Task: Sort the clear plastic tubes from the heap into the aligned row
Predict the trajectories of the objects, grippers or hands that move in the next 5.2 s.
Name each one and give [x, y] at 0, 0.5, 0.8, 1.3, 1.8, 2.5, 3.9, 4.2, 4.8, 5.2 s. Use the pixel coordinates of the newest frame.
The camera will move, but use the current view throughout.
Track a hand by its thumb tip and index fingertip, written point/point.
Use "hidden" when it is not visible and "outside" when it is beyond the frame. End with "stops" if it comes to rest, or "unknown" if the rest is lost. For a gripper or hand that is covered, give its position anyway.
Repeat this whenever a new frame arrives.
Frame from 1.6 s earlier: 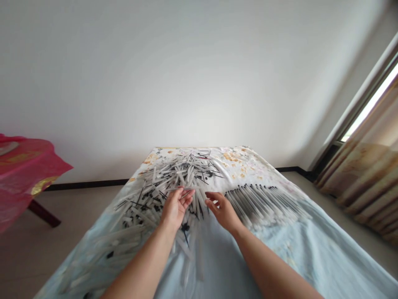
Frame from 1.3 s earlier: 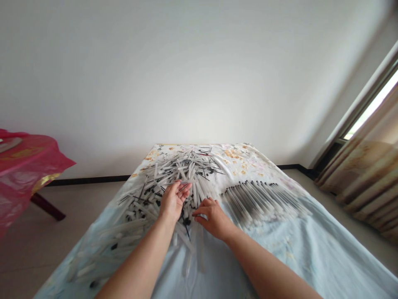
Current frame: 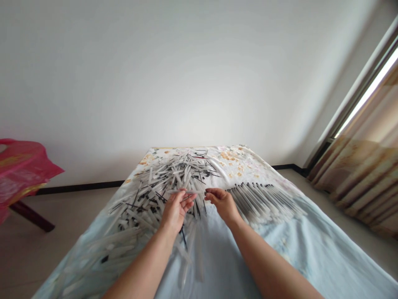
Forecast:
clear plastic pen tube: [187, 192] [188, 193] [190, 194] [190, 194] [190, 194] [189, 194] [169, 184] [176, 187] [194, 192] [203, 196]
left hand: [186, 194]/[185, 191] [189, 195]/[188, 192] [192, 195]/[190, 193] [191, 195]/[189, 193] [191, 195]/[189, 193] [191, 195]/[189, 193] [173, 185]/[174, 180] [179, 189]/[180, 184] [194, 197]/[196, 192] [198, 201]/[201, 197]
right hand: [207, 194]/[206, 192] [207, 195]/[207, 193] [214, 189]/[207, 201] [212, 192]/[207, 195] [209, 195]/[208, 195] [210, 195]/[209, 197] [188, 229]/[184, 227] [183, 224]/[186, 220] [219, 185]/[216, 183] [216, 188]/[213, 186]

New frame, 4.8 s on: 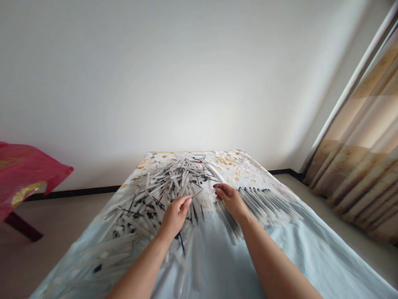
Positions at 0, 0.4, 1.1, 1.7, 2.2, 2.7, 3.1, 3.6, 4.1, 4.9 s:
clear plastic pen tube: [192, 197] [201, 200] [201, 204] [203, 202] [233, 214] hidden hidden hidden hidden hidden
clear plastic pen tube: hidden hidden hidden hidden hidden hidden hidden hidden [185, 201] [173, 196]
left hand: [191, 202]/[194, 197] [196, 206]/[199, 201] [197, 207]/[200, 209] [197, 207]/[199, 205] [189, 201]/[191, 195] [188, 202]/[192, 198] [187, 201]/[191, 198] [187, 203]/[191, 200] [189, 199]/[191, 201] [179, 195]/[177, 197]
right hand: [217, 189]/[213, 187] [213, 192]/[210, 191] [212, 198]/[211, 198] [210, 199]/[207, 190] [233, 208]/[227, 201] [227, 222]/[223, 215] [216, 213]/[214, 208] [198, 199]/[200, 198] [199, 202]/[198, 202] [197, 185]/[194, 184]

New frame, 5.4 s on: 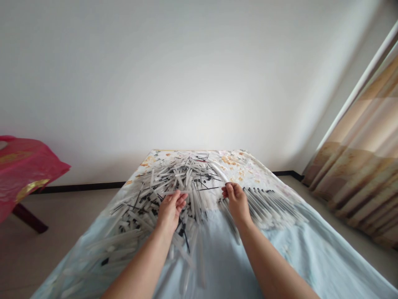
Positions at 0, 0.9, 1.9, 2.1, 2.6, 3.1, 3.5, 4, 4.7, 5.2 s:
clear plastic pen tube: [176, 193] [178, 192] [187, 198] [180, 194] [169, 193] [170, 193] [174, 194] [181, 195] [187, 197] [190, 197]
thin black ink refill: [213, 189] [207, 189] [195, 197] hidden hidden hidden hidden hidden hidden hidden
left hand: [182, 193]/[179, 194] [183, 193]/[181, 192] [196, 198]/[195, 194] [188, 193]/[187, 192] [176, 189]/[175, 190] [178, 190]/[177, 190] [180, 191]/[179, 192] [189, 195]/[187, 195] [194, 196]/[192, 196] [195, 197]/[193, 196]
right hand: [229, 185]/[226, 187] [225, 186]/[223, 188] [212, 195]/[205, 188] [207, 201]/[205, 189] [191, 222]/[185, 218] [185, 230]/[183, 228] [183, 233]/[183, 230] [210, 197]/[206, 196] stops

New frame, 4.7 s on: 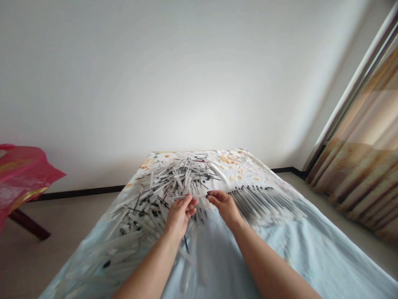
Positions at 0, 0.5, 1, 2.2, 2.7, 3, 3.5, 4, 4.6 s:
clear plastic pen tube: [186, 197] [189, 197] [190, 198] [189, 198] [189, 198] [178, 192] [175, 196] [176, 195] [189, 191]
left hand: [193, 196]/[191, 196] [194, 197]/[192, 196] [195, 198]/[193, 196] [195, 198]/[194, 196] [197, 199]/[195, 197] [183, 191]/[183, 193] [175, 188]/[180, 189] [178, 191]/[182, 188] [192, 194]/[192, 191]
right hand: [208, 197]/[208, 194] [208, 197]/[208, 194] [212, 193]/[207, 194] [210, 196]/[208, 200] [210, 197]/[209, 203] [208, 202]/[207, 204] [191, 227]/[187, 224] [186, 221]/[186, 220] [207, 195]/[209, 199]

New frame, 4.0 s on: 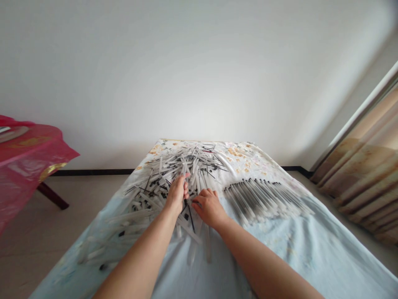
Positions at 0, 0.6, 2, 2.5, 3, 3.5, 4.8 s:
clear plastic pen tube: [185, 179] [197, 177] [210, 188] [209, 191] [211, 191] [244, 198] hidden
left hand: [187, 176]/[190, 174] [200, 180]/[200, 177] [208, 194]/[208, 191] [207, 192]/[206, 199] [210, 191]/[209, 197] [202, 183]/[202, 184] [201, 195]/[201, 191]
right hand: [193, 204]/[193, 203] [215, 183]/[216, 187] [221, 186]/[218, 185] [220, 188]/[217, 187] [217, 195]/[213, 186] [250, 192]/[244, 185] [211, 196]/[209, 195]

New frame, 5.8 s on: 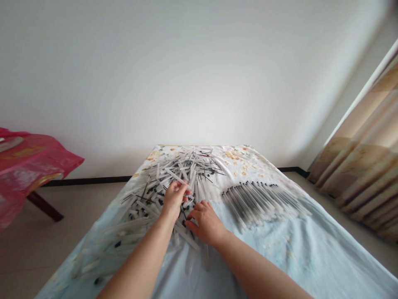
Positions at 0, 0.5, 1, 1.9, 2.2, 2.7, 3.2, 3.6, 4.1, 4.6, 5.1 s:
clear plastic pen tube: [177, 179] [176, 181] [177, 183] [186, 187] [185, 188] [191, 190] [190, 190] [182, 186] [185, 188] stops
thin dark ink refill: [190, 229] [196, 216] [207, 199] [215, 189] [213, 185] [210, 185] [197, 190] hidden hidden hidden hidden
small black pen cap: hidden hidden hidden hidden hidden hidden hidden hidden hidden [190, 218] [210, 192]
left hand: [189, 185]/[186, 183] [184, 182]/[184, 180] [185, 184]/[182, 182] [192, 189]/[192, 185] [193, 189]/[193, 185] [197, 191]/[197, 186] [198, 192]/[198, 186] [189, 186]/[191, 182] [191, 190]/[193, 185] stops
right hand: [187, 224]/[189, 222] [195, 214]/[194, 218] [213, 191]/[211, 196] [224, 189]/[223, 189] [224, 187]/[222, 186] [225, 185]/[223, 177] [221, 188]/[216, 180] [211, 204]/[206, 200] [191, 221]/[189, 220] [192, 219]/[191, 217] [211, 194]/[210, 190]

